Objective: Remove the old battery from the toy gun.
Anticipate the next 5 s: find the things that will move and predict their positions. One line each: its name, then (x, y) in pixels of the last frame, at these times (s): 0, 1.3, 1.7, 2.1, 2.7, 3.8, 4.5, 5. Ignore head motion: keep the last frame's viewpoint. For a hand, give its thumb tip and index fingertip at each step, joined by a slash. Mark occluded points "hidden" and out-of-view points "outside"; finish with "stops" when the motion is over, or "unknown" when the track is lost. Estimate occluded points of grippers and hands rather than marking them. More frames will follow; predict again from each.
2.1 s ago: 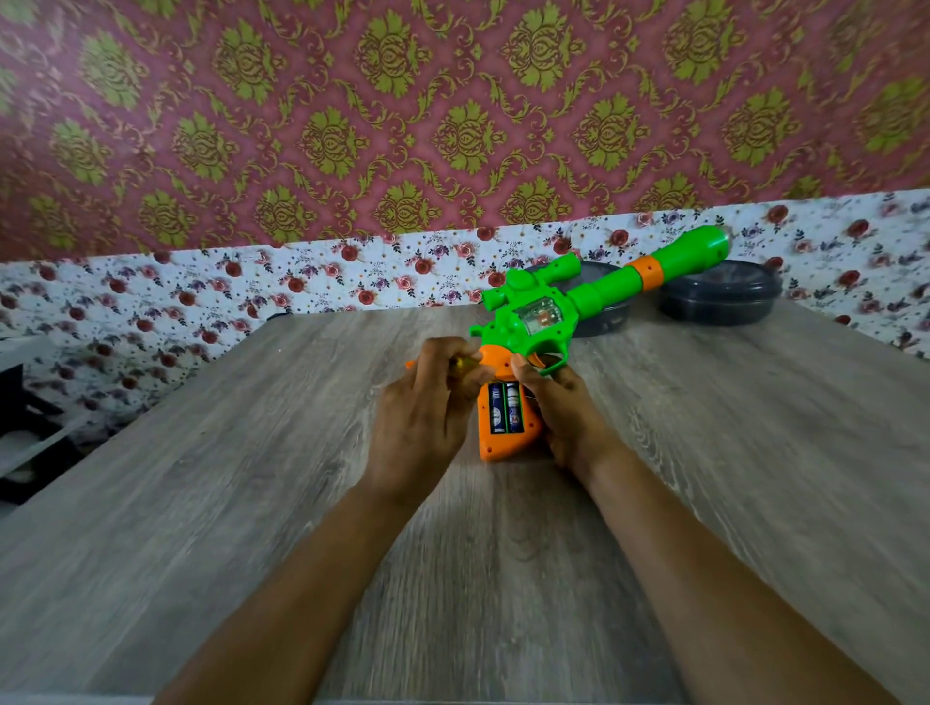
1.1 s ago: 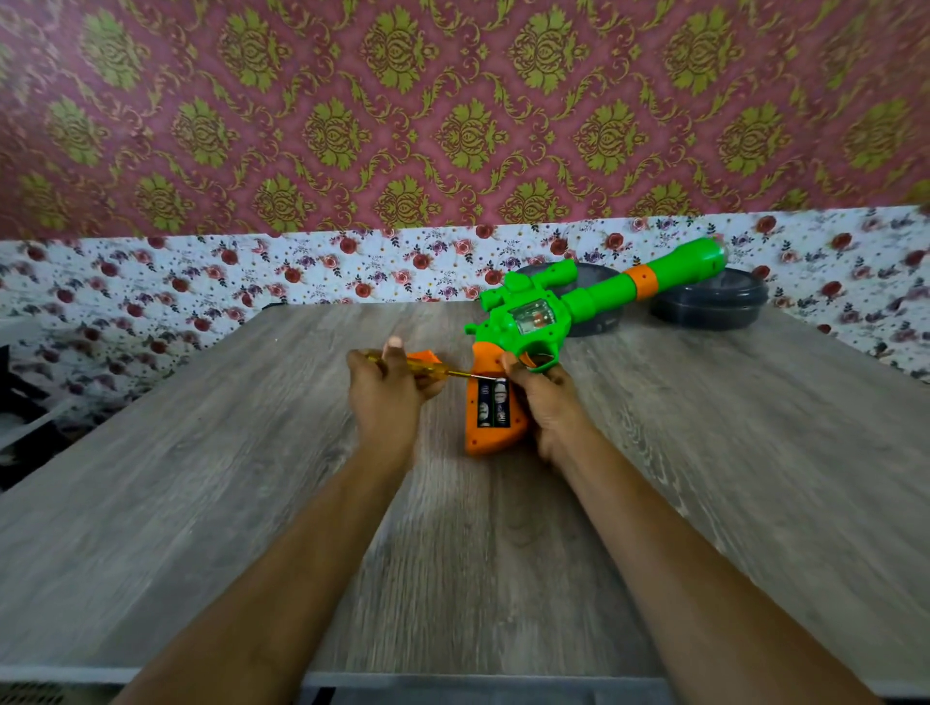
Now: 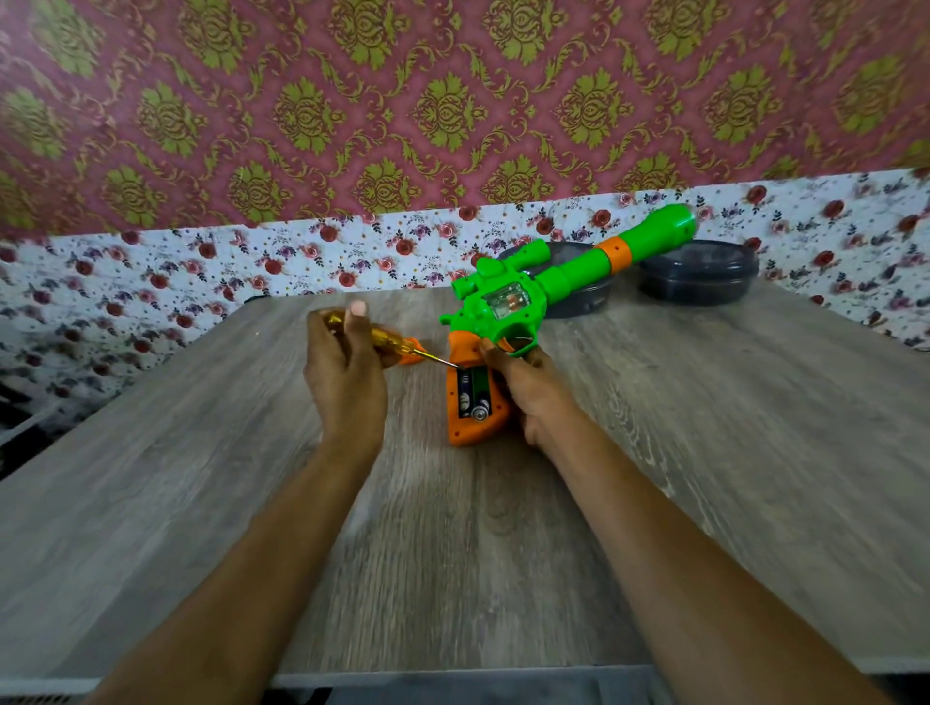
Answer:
yellow-handled screwdriver: (389, 342) (363, 340) (401, 318) (426, 342) (431, 377) (418, 404) (436, 423) (442, 420)
dark blue AA battery: (481, 406) (406, 383) stops
left hand: (347, 299)/(358, 321) (373, 351)/(363, 333) (401, 300)/(390, 257) (442, 319)/(409, 289) (477, 396)/(453, 375) (472, 411)/(458, 394) (473, 412)/(477, 394) (471, 415)/(471, 408)
right hand: (475, 344)/(481, 337) (473, 340)/(486, 335) (480, 343)/(484, 332) (483, 345)/(485, 336) (496, 345)/(493, 338) (476, 343)/(484, 336) (476, 344)/(484, 336) (468, 342)/(477, 329)

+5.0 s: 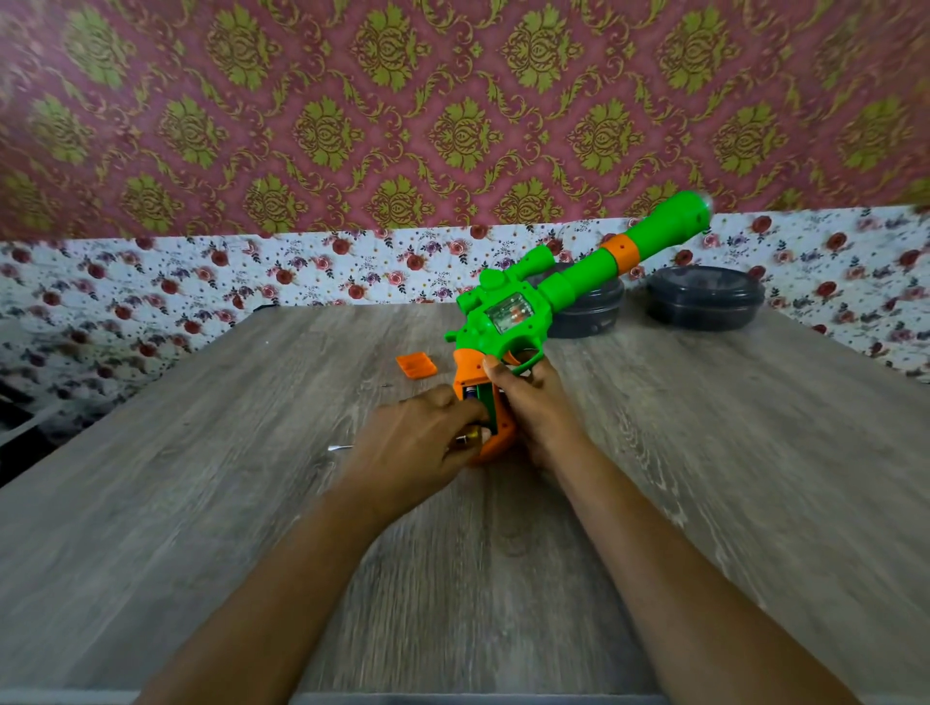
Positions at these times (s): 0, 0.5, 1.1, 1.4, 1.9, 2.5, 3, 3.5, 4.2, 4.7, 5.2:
green and orange toy gun: (513, 311) (538, 285) (524, 283) (539, 290) (550, 301) (551, 303) (554, 308) (554, 306) (550, 306) (546, 298) (526, 289)
yellow-handled screwdriver: (455, 438) (373, 378) (369, 350) (413, 336) (456, 349) (480, 371) (471, 367) (462, 363) (486, 380) (428, 351) (438, 348)
dark blue AA battery: (471, 400) (408, 367) (404, 389) (404, 389) (404, 389) (404, 389) (404, 389) hidden hidden hidden hidden
left hand: (485, 434)/(483, 426) (398, 374)/(396, 364) (380, 361)/(372, 347) (451, 329)/(454, 309) (465, 345)/(443, 323) (496, 375)/(484, 360) (498, 407)/(515, 402) (472, 355)/(457, 341) (495, 387)/(490, 376) (422, 332)/(409, 319) (459, 341)/(440, 324)
right hand: (481, 360)/(489, 347) (500, 342)/(515, 320) (492, 346)/(505, 315) (497, 346)/(510, 322) (512, 350)/(516, 332) (517, 351)/(518, 335) (514, 354)/(517, 338) (510, 352)/(517, 339) (511, 354)/(517, 341) (505, 350)/(512, 333) (492, 352)/(503, 328)

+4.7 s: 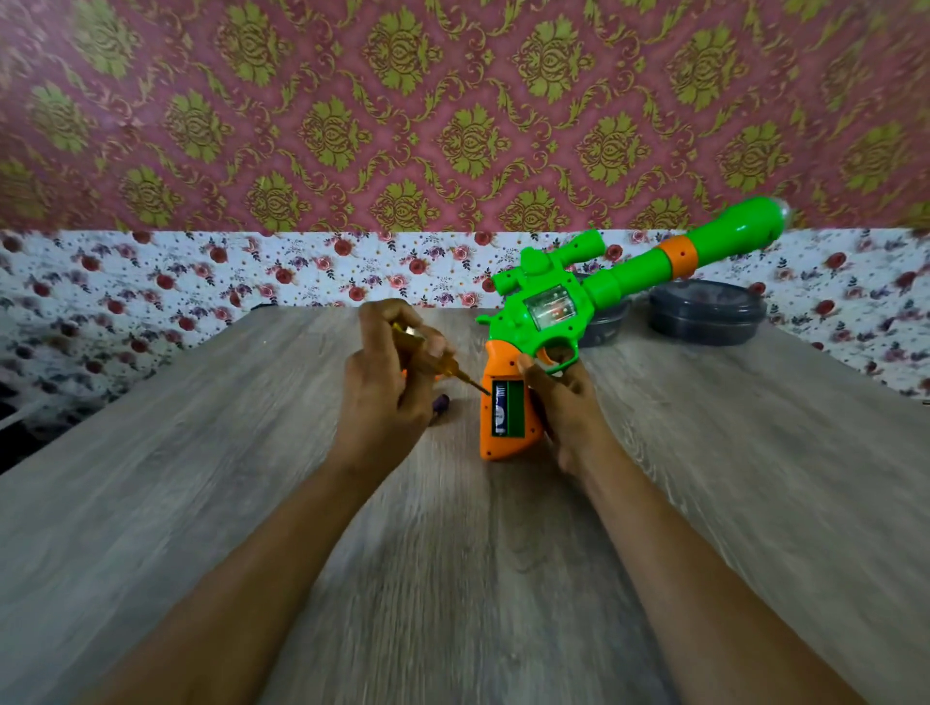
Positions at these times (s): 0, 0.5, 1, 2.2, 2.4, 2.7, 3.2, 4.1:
green and orange toy gun: (554, 307) (535, 296) (534, 296) (545, 312) (542, 311) (543, 305) (533, 303) (542, 316)
yellow-handled screwdriver: (437, 358) (450, 355) (444, 353) (423, 371) (421, 369) (446, 357) (407, 382) (466, 372)
left hand: (431, 338)/(420, 324) (473, 348)/(453, 330) (445, 332)/(429, 323) (396, 343)/(389, 350) (393, 341)/(386, 347) (438, 329)/(425, 324) (381, 355)/(375, 370) (459, 356)/(445, 345)

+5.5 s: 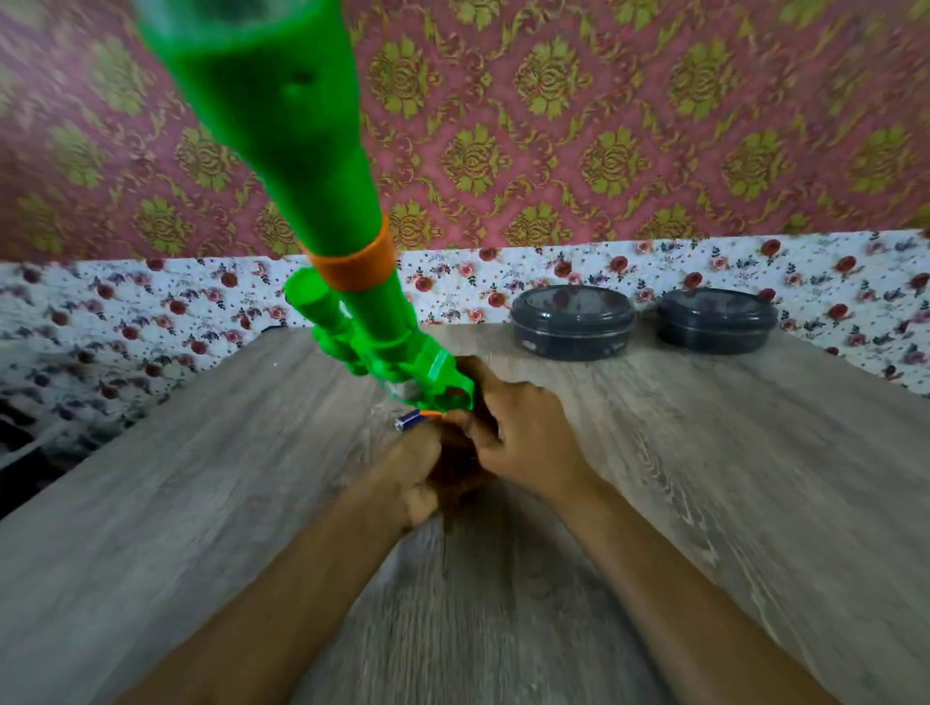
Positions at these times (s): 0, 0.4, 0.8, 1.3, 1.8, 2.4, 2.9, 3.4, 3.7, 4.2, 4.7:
green and orange toy gun: (404, 356) (379, 368) (438, 322) (538, 303) (544, 328) (544, 336) (540, 342) (525, 360) (509, 387) (509, 438) (504, 440)
yellow-handled screwdriver: hidden (446, 501) (425, 485) (397, 400) (377, 381) (343, 362) (333, 412) (325, 424) stops
dark blue AA battery: hidden hidden (474, 429) (442, 421) (414, 415) stops
right hand: (448, 402)/(455, 347) (447, 404)/(434, 362) (485, 381)/(487, 337) (526, 360)/(528, 347) (525, 373)/(525, 371) (520, 377)/(520, 381) (518, 380)/(517, 382) (502, 400)/(502, 405) (485, 434)/(481, 441) (490, 484)/(503, 496) (505, 486)/(534, 508)

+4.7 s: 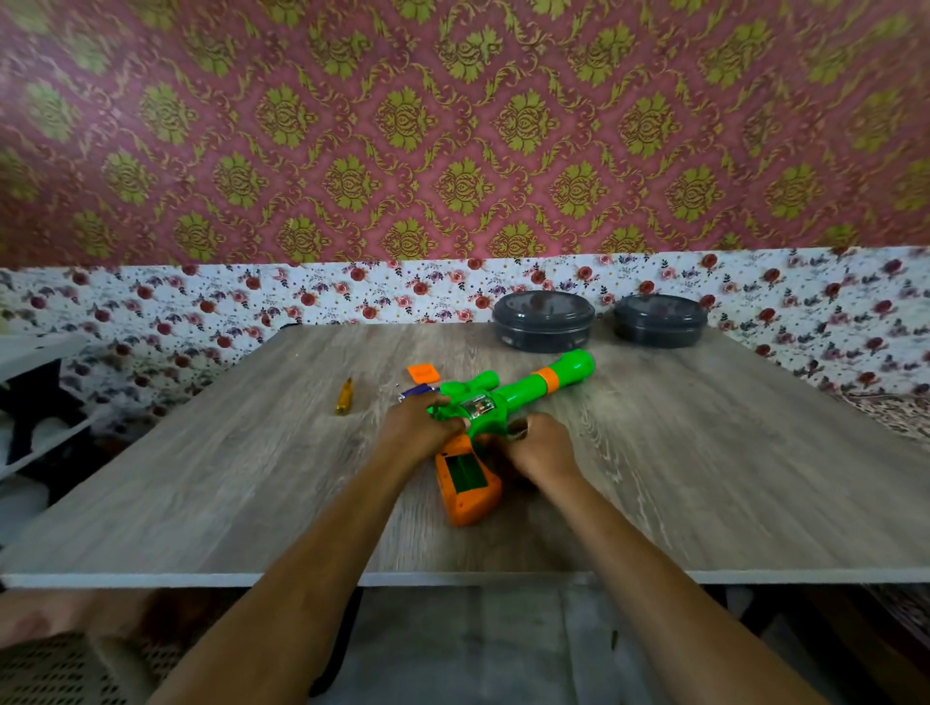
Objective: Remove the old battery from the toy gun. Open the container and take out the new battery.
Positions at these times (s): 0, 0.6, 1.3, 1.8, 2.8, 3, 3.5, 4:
round translucent grey container: (658, 330) (658, 330) (662, 328) (667, 342) (771, 464) (770, 465) (754, 465) (756, 450)
round dark grey container lid: (660, 310) (660, 310) (665, 307) (672, 320) (787, 428) (785, 429) (785, 423) (769, 325)
left hand: (466, 416)/(449, 393) (601, 376)/(591, 363) (644, 341)/(643, 300) (672, 358)/(680, 327) (770, 494)/(807, 442) (780, 488)/(817, 430) (778, 472)/(819, 428) (734, 342)/(730, 311)
right hand: (479, 434)/(499, 448) (736, 390)/(750, 381) (726, 391)/(747, 375) (726, 392)/(752, 376) (763, 507)/(893, 448) (758, 504)/(875, 452) (759, 503)/(858, 448) (793, 467)/(894, 434)

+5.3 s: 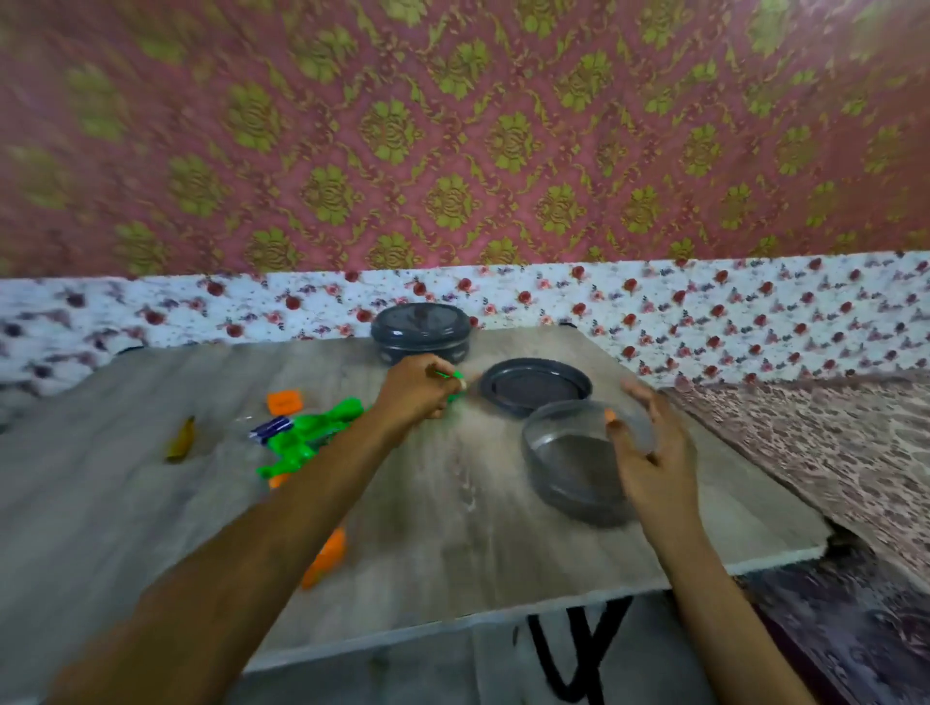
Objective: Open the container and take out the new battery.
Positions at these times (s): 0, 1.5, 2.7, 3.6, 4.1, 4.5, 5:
dark blue AA battery: (272, 429) (240, 432) (582, 452) (593, 476) (593, 476) (593, 476) hidden
dark blue AA battery: (267, 426) (247, 428) (576, 448) (560, 462) (560, 462) (560, 462) hidden
round translucent grey container: (586, 462) (583, 461) (583, 461) (581, 464) (579, 465) (583, 464) (581, 481)
round dark grey container lid: (535, 385) (535, 385) (535, 385) (540, 384) (533, 384) (556, 294) (557, 418)
left hand: (462, 381)/(457, 375) (258, 431)/(251, 430) (571, 451)/(569, 442) (508, 383)/(521, 385) (514, 400)/(516, 399) (509, 291)/(514, 282) (496, 396)/(515, 387)
right hand: (605, 414)/(613, 379) (257, 423)/(272, 405) (597, 461)/(619, 454) (655, 431)/(647, 424) stops

